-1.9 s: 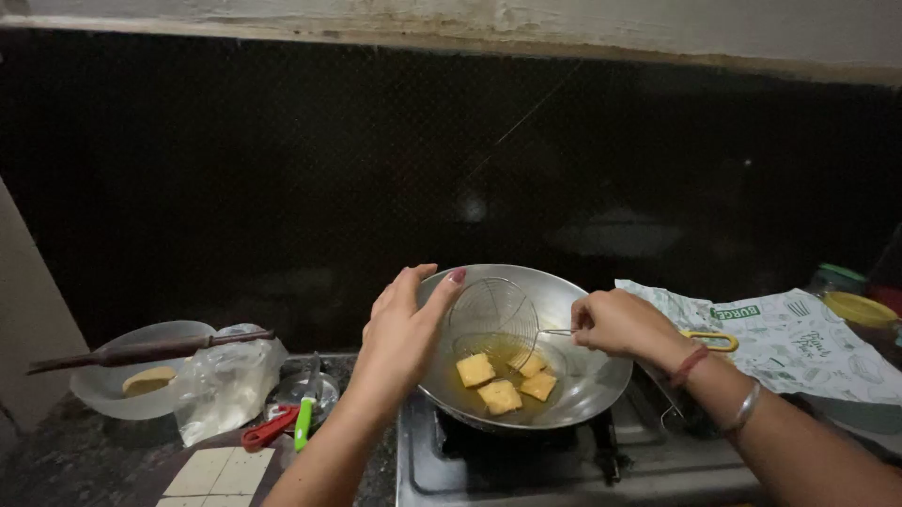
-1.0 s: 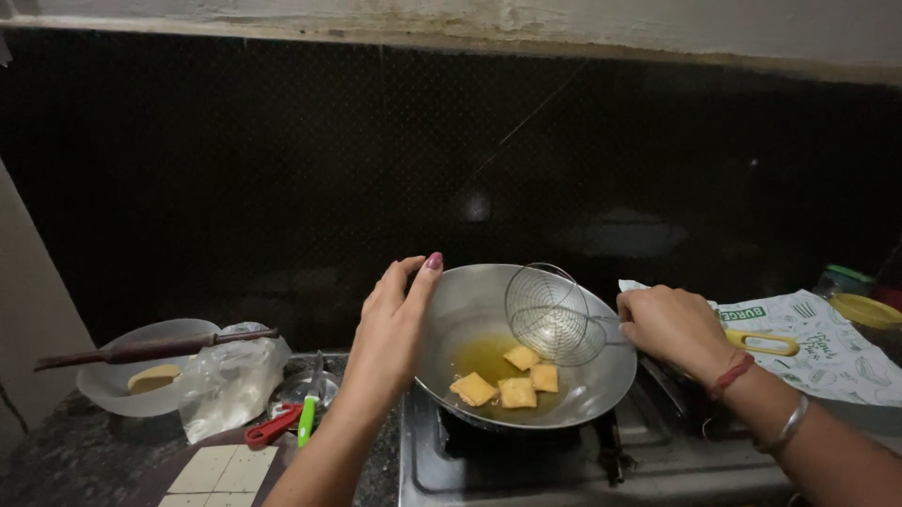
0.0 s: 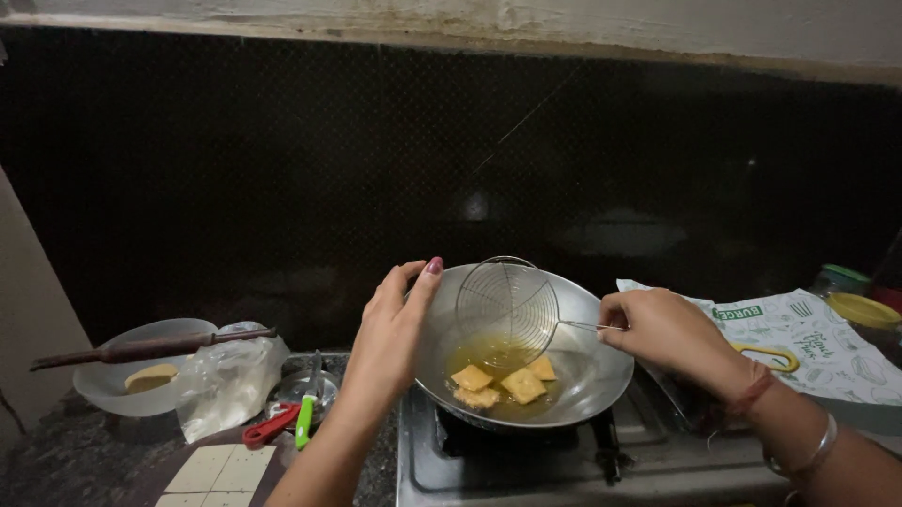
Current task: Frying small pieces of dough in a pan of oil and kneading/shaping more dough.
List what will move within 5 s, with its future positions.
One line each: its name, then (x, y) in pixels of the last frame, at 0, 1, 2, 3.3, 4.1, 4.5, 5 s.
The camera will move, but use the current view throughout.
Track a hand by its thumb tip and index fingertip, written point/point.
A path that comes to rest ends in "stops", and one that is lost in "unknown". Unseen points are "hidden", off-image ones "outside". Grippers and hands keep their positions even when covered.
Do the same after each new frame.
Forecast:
wire skimmer with yellow handle: (506, 313) (527, 329) (515, 336) (539, 337) (521, 339) (522, 351) (515, 355)
square fried dough piece: (471, 377) (483, 356) (493, 357) (492, 342) stops
square fried dough piece: (478, 397) (472, 388) (465, 389) (466, 360) stops
square fried dough piece: (523, 384) (513, 392) (493, 409) (493, 400) (493, 400) (493, 400) (497, 389)
square fried dough piece: (540, 366) (535, 370) (533, 372) (524, 378) (507, 391) (508, 384) (528, 369)
left hand: (432, 267)/(420, 268) (430, 272)/(421, 271) (423, 270)/(419, 273) (425, 284)/(420, 284) (426, 289)/(422, 289) stops
right hand: (599, 335)/(606, 327) (626, 346)/(631, 339) (625, 361)/(636, 355) (634, 360)/(642, 355) (628, 365)/(630, 353) (632, 371)/(635, 365) (621, 377)/(625, 369)

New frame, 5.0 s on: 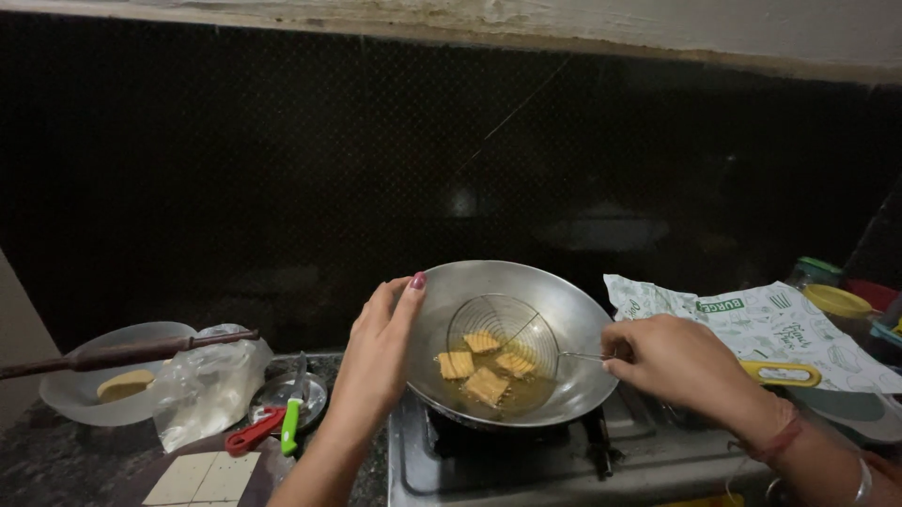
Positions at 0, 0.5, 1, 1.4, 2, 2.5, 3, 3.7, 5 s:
wire skimmer with yellow handle: (503, 349) (510, 312) (503, 277) (515, 285) (510, 287) (510, 292) (510, 295) (507, 292) (506, 304)
left hand: (414, 283)/(412, 285) (397, 277)/(397, 285) (401, 286)/(403, 291) (410, 289)/(409, 300) (415, 297)/(414, 299) (416, 296)/(411, 299) (416, 298)/(410, 300) (423, 317)/(414, 298) (418, 304)/(411, 301)
right hand: (607, 369)/(611, 361) (606, 353)/(611, 344) (585, 349)/(577, 324) (603, 355)/(595, 335) (608, 363)/(600, 340) (610, 367)/(604, 348) (611, 368)/(604, 351) stops

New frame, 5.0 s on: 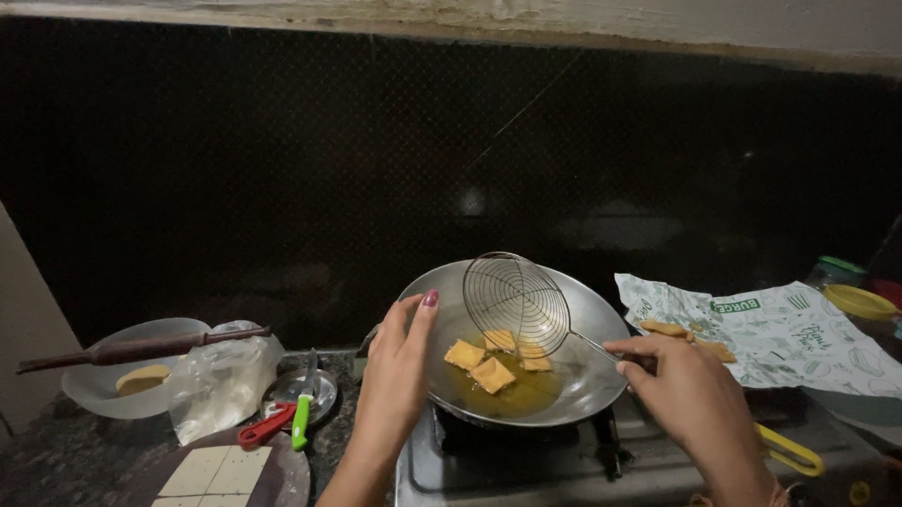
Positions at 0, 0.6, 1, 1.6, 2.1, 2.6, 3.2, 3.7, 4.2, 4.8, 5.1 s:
wire skimmer with yellow handle: (516, 304) (510, 311) (491, 309) (470, 328) (470, 329) (535, 299) (533, 340) (491, 359) (485, 359) stops
square fried dough piece: (499, 339) (499, 339) (499, 339) (499, 339) (499, 339) (499, 339) (485, 362) (495, 368) (487, 373) (490, 372) (481, 373)
square fried dough piece: (464, 355) (464, 355) (464, 355) (464, 355) (464, 355) (464, 355) (458, 353) (479, 345) (499, 352) stops
square fried dough piece: (492, 375) (492, 375) (492, 375) (492, 375) (492, 375) (492, 375) (484, 411) (428, 381) (421, 365) (421, 362) (424, 351)
square fried dough piece: (534, 356) (534, 356) (534, 356) (534, 356) (534, 356) (534, 356) (514, 406) (450, 393) (437, 380) (444, 380) (442, 372)
left hand: (427, 304)/(421, 301) (425, 301)/(420, 303) (423, 303)/(418, 304) (420, 301)/(416, 302) (421, 301)/(417, 304) (416, 304)/(416, 312) (410, 305)/(406, 311) stops
right hand: (622, 372)/(616, 358) (615, 377)/(607, 362) (593, 366)/(583, 347) (567, 352)/(552, 343) (566, 357)/(552, 345) (630, 326)/(609, 315) (631, 355)/(620, 347) (600, 367)/(575, 362) (588, 363)/(566, 364) (582, 369)/(562, 375) (583, 370)/(562, 375)

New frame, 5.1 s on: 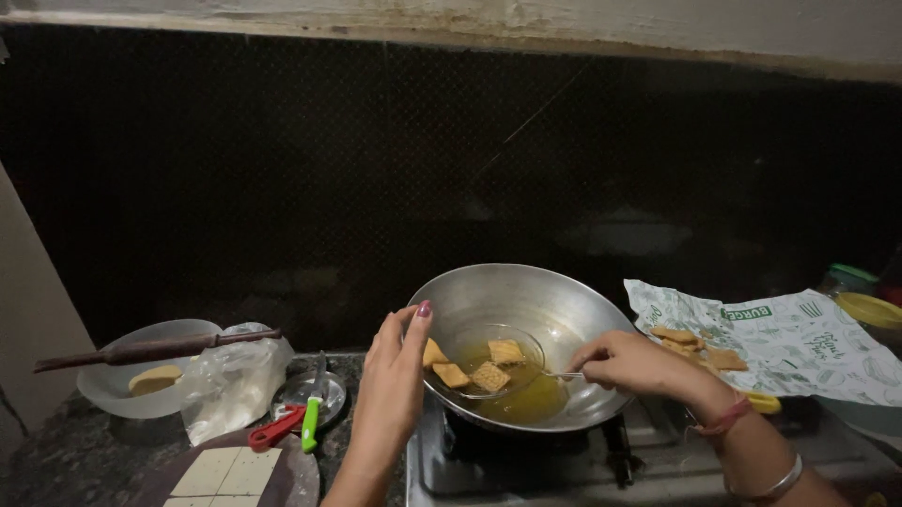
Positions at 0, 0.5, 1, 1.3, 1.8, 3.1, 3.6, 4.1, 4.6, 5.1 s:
wire skimmer with yellow handle: (492, 362) (537, 339) (569, 319) (526, 341) (496, 356) (492, 368) (495, 368) (497, 349) (484, 345) (480, 354)
square fried dough piece: (433, 353) (474, 346) (484, 356) (470, 355) (435, 357) (429, 355) (433, 346) (437, 338) (430, 347) (420, 345)
square fried dough piece: (451, 375) (514, 350) (551, 339) (498, 374) (463, 380) (481, 384) (489, 383) (492, 365) (480, 363) (472, 374)
left hand: (421, 307)/(418, 316) (420, 310)/(418, 316) (417, 311)/(418, 315) (417, 309)/(416, 318) (409, 312)/(411, 316) (424, 359)/(405, 324) (461, 341)/(393, 291) (415, 325)/(385, 307) (408, 335)/(394, 323) (393, 342)/(394, 336)
right hand: (591, 375)/(570, 380) (629, 357)/(618, 354) (651, 347)/(637, 335) (612, 369)/(598, 357) (589, 376)/(568, 368) (591, 381)/(568, 381) (595, 380)/(571, 381) (599, 372)/(575, 371) (582, 364)/(559, 356) (583, 372)/(558, 368)

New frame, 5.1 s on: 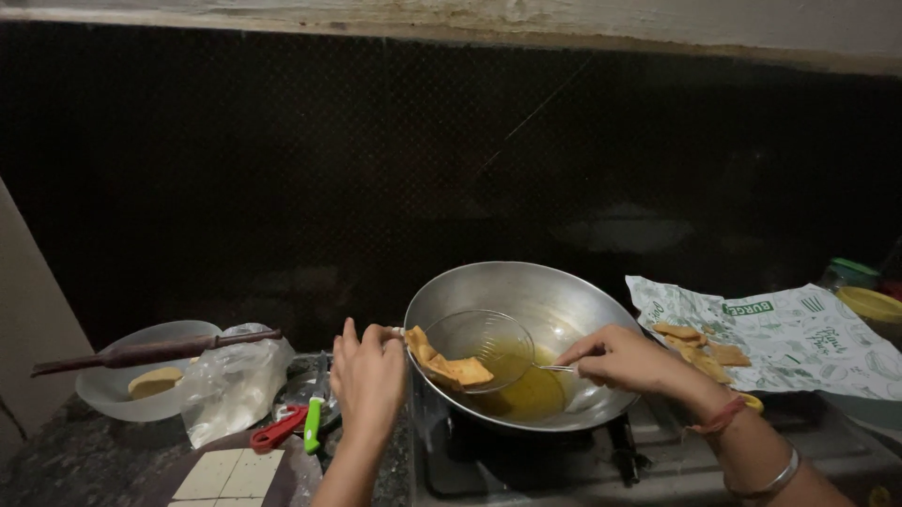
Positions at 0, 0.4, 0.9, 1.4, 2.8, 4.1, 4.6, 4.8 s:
wire skimmer with yellow handle: (479, 352) (482, 356) (486, 347) (498, 334) (508, 315) (515, 331) stops
square fried dough piece: (419, 344) (431, 345) (446, 347) (459, 334) (469, 314) (474, 330) (479, 331) (478, 321)
square fried dough piece: (471, 372) (472, 375) (481, 366) (497, 351) (505, 333) (513, 347) (520, 349) (514, 346)
left hand: (391, 341)/(392, 335) (425, 329)/(436, 311) (428, 374)/(409, 324) (421, 330)/(388, 310) (415, 331)/(391, 315) (413, 332)/(391, 317) stops
right hand: (582, 369)/(557, 366) (587, 371)/(563, 371) (591, 369)/(567, 367) (603, 366)/(582, 361) (612, 360)/(594, 351) (621, 361)/(604, 359) stops

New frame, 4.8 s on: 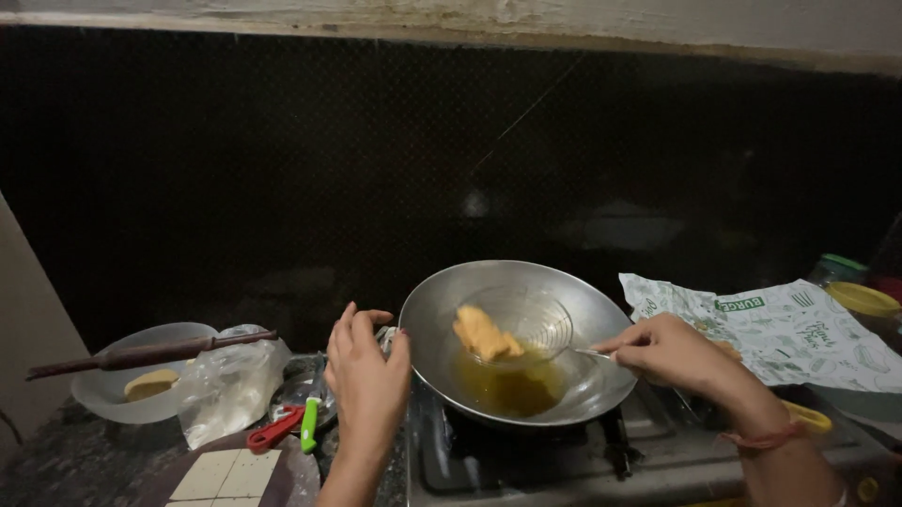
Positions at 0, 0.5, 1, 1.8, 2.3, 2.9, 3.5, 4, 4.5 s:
wire skimmer with yellow handle: (513, 328) (506, 333) (507, 313) (512, 310) (510, 333) (503, 349) (502, 335) (525, 322) (725, 288)
square fried dough piece: (472, 321) (482, 317) (482, 299) (486, 290) (483, 317) (473, 333) (472, 322) (497, 309) (702, 279)
square fried dough piece: (507, 345) (494, 353) (496, 336) (498, 328) (502, 354) (503, 372) (502, 359) (523, 348) (717, 307)
left hand: (402, 333)/(383, 319) (403, 333)/(383, 320) (398, 335)/(381, 323) (400, 339)/(385, 326) (401, 338)/(384, 326) (400, 336)/(384, 325) (400, 336)/(383, 324) (408, 330)/(391, 315) (493, 291)/(472, 268)
right hand: (617, 356)/(603, 356) (616, 358)/(597, 356) (611, 348)/(596, 345) (618, 348)/(603, 347) (621, 355)/(602, 353) (616, 369)/(604, 365) (615, 364)/(604, 360) (637, 354)/(625, 351) (809, 349)/(814, 352)

